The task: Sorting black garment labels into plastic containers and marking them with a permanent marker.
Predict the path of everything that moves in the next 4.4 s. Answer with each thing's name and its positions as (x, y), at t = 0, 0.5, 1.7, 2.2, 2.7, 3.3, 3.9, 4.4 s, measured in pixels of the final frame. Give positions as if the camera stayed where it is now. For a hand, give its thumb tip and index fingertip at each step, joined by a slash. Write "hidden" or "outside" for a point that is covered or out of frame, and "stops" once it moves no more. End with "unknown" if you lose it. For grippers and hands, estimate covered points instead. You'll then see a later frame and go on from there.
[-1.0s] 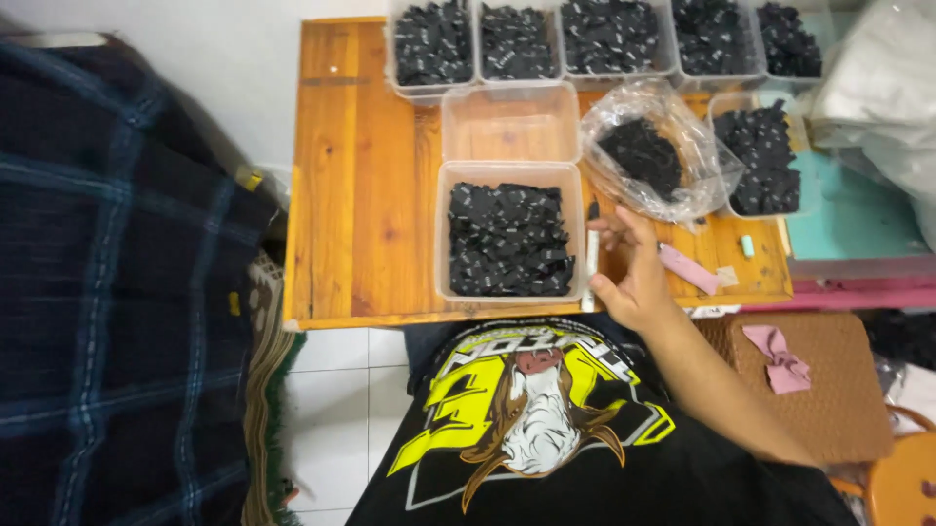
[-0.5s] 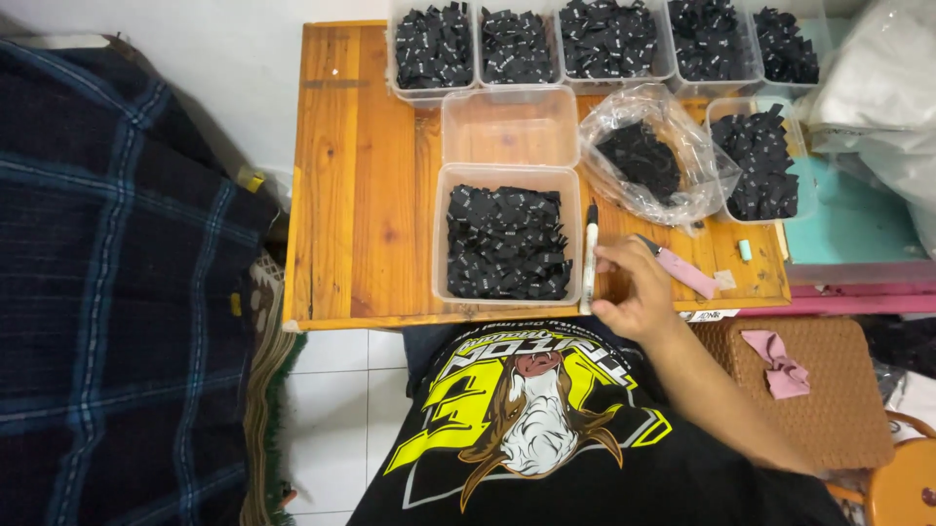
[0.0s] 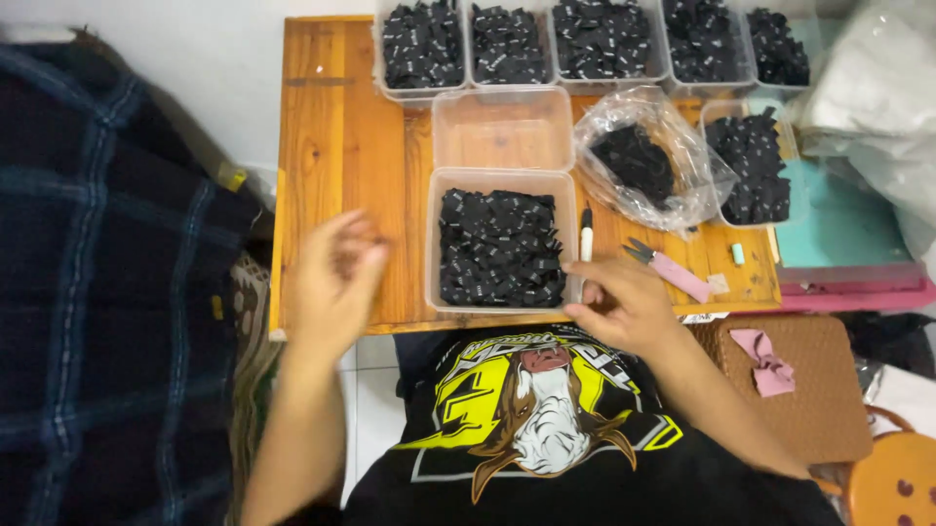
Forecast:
left hand: (369, 252)/(349, 216) (441, 228)/(422, 193) (429, 110)/(417, 91) (416, 117)/(407, 86) (414, 110)/(405, 75) (432, 115)/(430, 97) (441, 128)/(430, 106) (452, 197)/(439, 169)
right hand: (560, 304)/(565, 268) (602, 199)/(605, 178) (616, 159)/(635, 185) (693, 277)/(696, 290) (625, 268)/(641, 286) (576, 333)/(591, 285) (591, 268)/(599, 236) (594, 258)/(588, 244)

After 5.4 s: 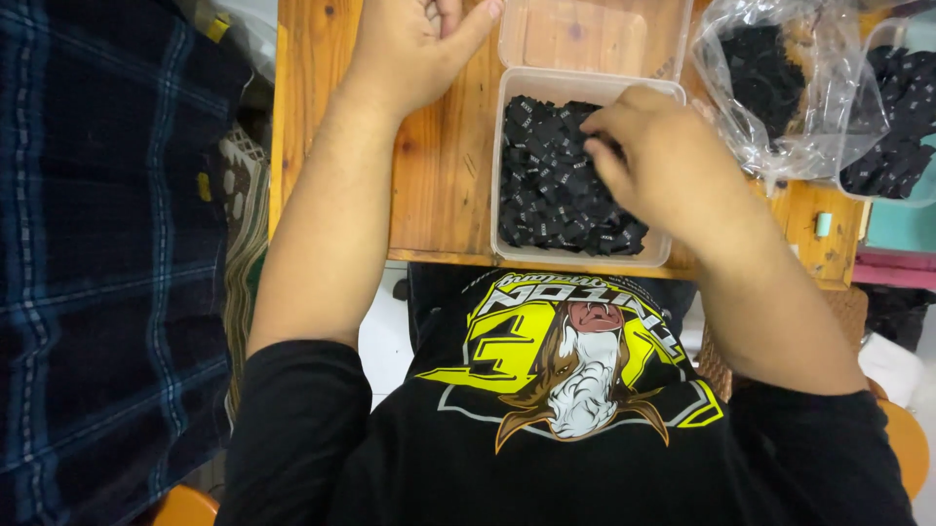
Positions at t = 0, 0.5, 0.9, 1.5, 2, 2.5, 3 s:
small black garment label: hidden hidden hidden hidden (596, 135) (607, 116) hidden
left hand: (490, 7)/(442, 45) (492, 9)/(442, 46) (496, 13)/(448, 45) (505, 22)/(455, 51) (546, 64)/(546, 70) (577, 128)/(570, 132) (592, 127)/(572, 133)
right hand: (589, 152)/(587, 131) (564, 168)/(566, 143) (575, 151)/(575, 153) (568, 182)/(562, 133) (592, 151)/(585, 136) (616, 124)/(598, 113) (595, 176)/(603, 135)

